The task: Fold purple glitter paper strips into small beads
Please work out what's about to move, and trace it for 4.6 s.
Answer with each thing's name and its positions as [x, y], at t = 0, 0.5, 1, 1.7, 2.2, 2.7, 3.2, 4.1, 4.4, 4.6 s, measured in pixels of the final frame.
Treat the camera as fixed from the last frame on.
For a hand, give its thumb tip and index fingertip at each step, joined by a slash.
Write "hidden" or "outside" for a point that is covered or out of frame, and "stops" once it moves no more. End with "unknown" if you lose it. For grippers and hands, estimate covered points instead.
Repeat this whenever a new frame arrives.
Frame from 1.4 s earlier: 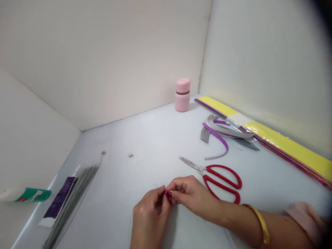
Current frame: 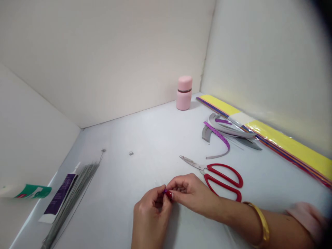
right hand: [169, 195]/[165, 197] [171, 194]/[167, 199] [170, 192]/[166, 197] [173, 195]/[168, 201] [169, 189]/[171, 194] [168, 191]/[172, 196] [171, 190]/[175, 195] [171, 191]/[172, 197] [169, 192]/[173, 196] [170, 188]/[172, 193]

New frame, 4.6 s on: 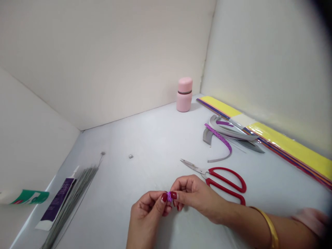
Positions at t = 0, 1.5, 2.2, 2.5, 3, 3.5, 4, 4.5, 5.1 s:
left hand: [167, 193]/[169, 198] [171, 195]/[170, 199] [168, 194]/[169, 198] [171, 197]/[170, 199] [170, 195]/[169, 202] [174, 202]/[172, 199] [171, 203]/[173, 205] [171, 199]/[170, 203] [172, 199]/[172, 198]
right hand: [170, 195]/[173, 199] [170, 197]/[172, 204] [170, 198]/[171, 201] [170, 200]/[171, 204] [171, 197]/[173, 208] [171, 195]/[175, 201] [171, 196]/[174, 204] [172, 190]/[174, 198] [171, 194]/[173, 191]

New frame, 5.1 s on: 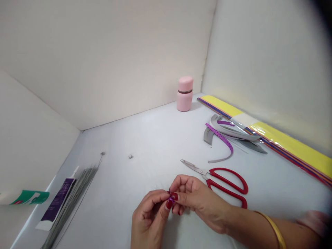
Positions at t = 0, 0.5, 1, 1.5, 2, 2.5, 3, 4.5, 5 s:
small folded purple glitter paper bead: [171, 199] [168, 197] [171, 199] [168, 203] [170, 201] [169, 206] [168, 201] [171, 200] [171, 199]
left hand: [171, 201]/[171, 199] [168, 200]/[165, 194] [168, 206]/[171, 198] [168, 197]/[170, 200] [172, 207]/[172, 194] [170, 208]/[173, 198] [165, 207]/[169, 200] [169, 205]/[174, 198] [164, 206]/[170, 204]
right hand: [171, 195]/[173, 193] [168, 199]/[169, 196] [171, 192]/[170, 193] [167, 203]/[170, 204] [171, 198]/[173, 201] [171, 200]/[173, 215] [171, 199]/[171, 214] [170, 195]/[175, 204] [172, 196]/[180, 211]

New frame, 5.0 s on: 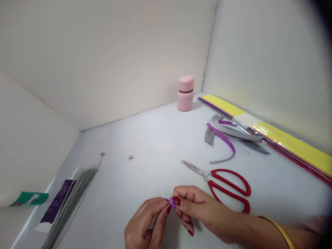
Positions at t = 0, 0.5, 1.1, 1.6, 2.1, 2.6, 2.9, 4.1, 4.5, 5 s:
small folded purple glitter paper bead: [172, 203] [171, 202] [175, 205] [176, 205] [173, 201] [173, 203] [173, 201] [176, 206] [177, 208] [175, 203]
left hand: [165, 210]/[171, 208] [167, 210]/[171, 203] [170, 212]/[177, 203] [170, 210]/[176, 204] [169, 208]/[174, 199] [168, 207]/[177, 204] [168, 210]/[175, 204] [171, 212]/[177, 209] [172, 211]/[179, 210] [168, 211]/[173, 206]
right hand: [173, 200]/[181, 215] [172, 198]/[177, 216] [174, 196]/[182, 218] [178, 195]/[180, 220] [175, 195]/[180, 219] [173, 198]/[180, 217] [174, 197]/[181, 217] [173, 199]/[185, 223] [173, 198]/[185, 221] [174, 194]/[183, 216]

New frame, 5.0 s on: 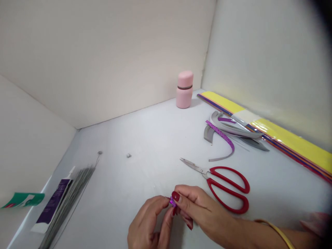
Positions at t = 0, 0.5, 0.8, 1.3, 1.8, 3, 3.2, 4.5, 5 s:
left hand: [166, 210]/[171, 205] [169, 207]/[175, 204] [168, 207]/[177, 206] [166, 205]/[168, 196] [166, 206]/[172, 198] [167, 206]/[171, 197] [166, 208]/[171, 200] [162, 209]/[167, 202] [161, 210]/[167, 203]
right hand: [172, 193]/[181, 215] [173, 194]/[182, 215] [176, 197]/[182, 219] [171, 194]/[175, 208] [173, 193]/[180, 214] [172, 192]/[177, 208] [171, 193]/[177, 208] [169, 204]/[175, 213] [171, 203]/[174, 215]

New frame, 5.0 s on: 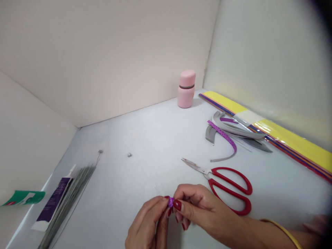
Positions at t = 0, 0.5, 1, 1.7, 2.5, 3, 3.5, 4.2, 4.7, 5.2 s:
left hand: [162, 210]/[169, 203] [165, 209]/[169, 204] [167, 205]/[166, 200] [171, 206]/[171, 195] [170, 204]/[169, 193] [169, 205]/[172, 197] [170, 205]/[172, 195] [168, 206]/[170, 194] [170, 207]/[176, 194] [166, 206]/[173, 195]
right hand: [173, 204]/[176, 215] [171, 202]/[174, 203] [170, 201]/[175, 206] [174, 200]/[177, 205] [171, 201]/[172, 202] [171, 196]/[175, 200] [174, 198]/[176, 202] [171, 197]/[175, 200] [171, 194]/[177, 201] [175, 198]/[175, 207]

